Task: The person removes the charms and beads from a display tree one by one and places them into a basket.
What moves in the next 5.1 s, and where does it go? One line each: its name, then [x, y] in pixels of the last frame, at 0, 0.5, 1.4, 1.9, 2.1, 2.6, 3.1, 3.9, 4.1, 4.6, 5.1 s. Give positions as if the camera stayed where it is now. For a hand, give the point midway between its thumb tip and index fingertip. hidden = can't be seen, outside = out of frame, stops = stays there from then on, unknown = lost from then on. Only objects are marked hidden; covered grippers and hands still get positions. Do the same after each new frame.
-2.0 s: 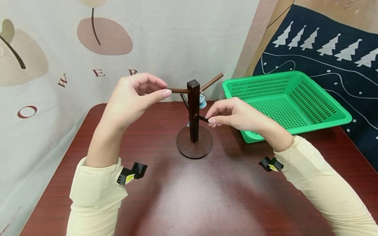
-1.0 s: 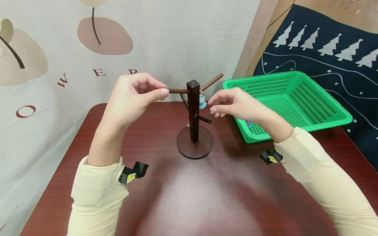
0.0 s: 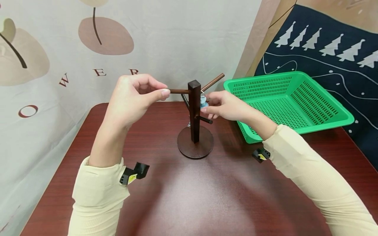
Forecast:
light blue figure charm: [204, 101] [205, 102] [220, 92] [227, 86] [229, 85] [235, 80] [245, 80] [270, 80] [276, 82] [284, 91] [256, 123]
right hand: [197, 109] [200, 109] [215, 97] [223, 92] [225, 90] [231, 86] [240, 85] [265, 86] [271, 89] [280, 94] [280, 94]

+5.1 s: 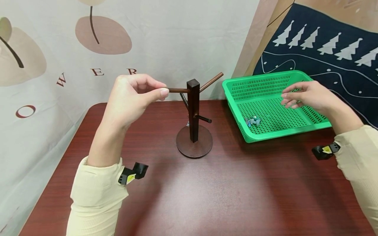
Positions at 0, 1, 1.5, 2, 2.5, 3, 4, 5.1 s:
left hand: [162, 90] [162, 90] [162, 90] [162, 90] [162, 91] [162, 90] [163, 83] [165, 70]
right hand: [278, 93] [254, 89] [239, 91] [224, 86] [217, 75] [216, 75] [226, 79] [229, 90]

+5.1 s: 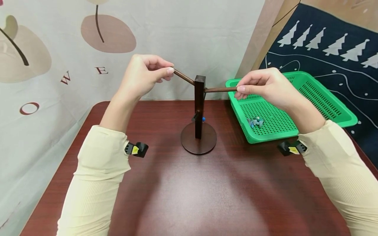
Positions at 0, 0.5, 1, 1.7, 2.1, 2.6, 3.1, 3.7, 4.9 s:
left hand: [168, 69] [170, 67] [173, 81] [188, 119] [189, 120] [186, 117] [181, 112] [177, 107] [174, 100]
right hand: [233, 90] [233, 92] [234, 92] [233, 92] [234, 92] [234, 95] [235, 96] [228, 105] [213, 121]

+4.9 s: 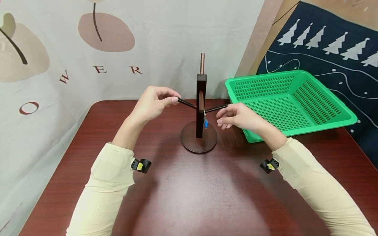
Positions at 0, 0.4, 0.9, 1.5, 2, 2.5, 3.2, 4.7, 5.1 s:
dark blue keyring charm: [206, 123] [206, 123] [206, 122] [207, 121] [209, 119] [217, 113] [230, 109] [262, 90] [274, 85]
right hand: [213, 120] [205, 122] [201, 124] [201, 124] [204, 123] [213, 117] [225, 111] [258, 94] [270, 90]

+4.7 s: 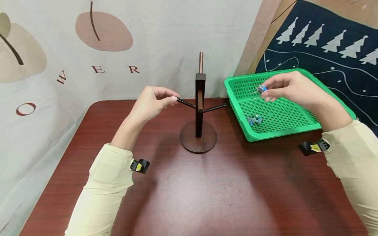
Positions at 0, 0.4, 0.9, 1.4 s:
dark blue keyring charm: [262, 88] [274, 84] [281, 88] [285, 92]
right hand: [257, 92] [269, 88] [276, 91] [278, 95]

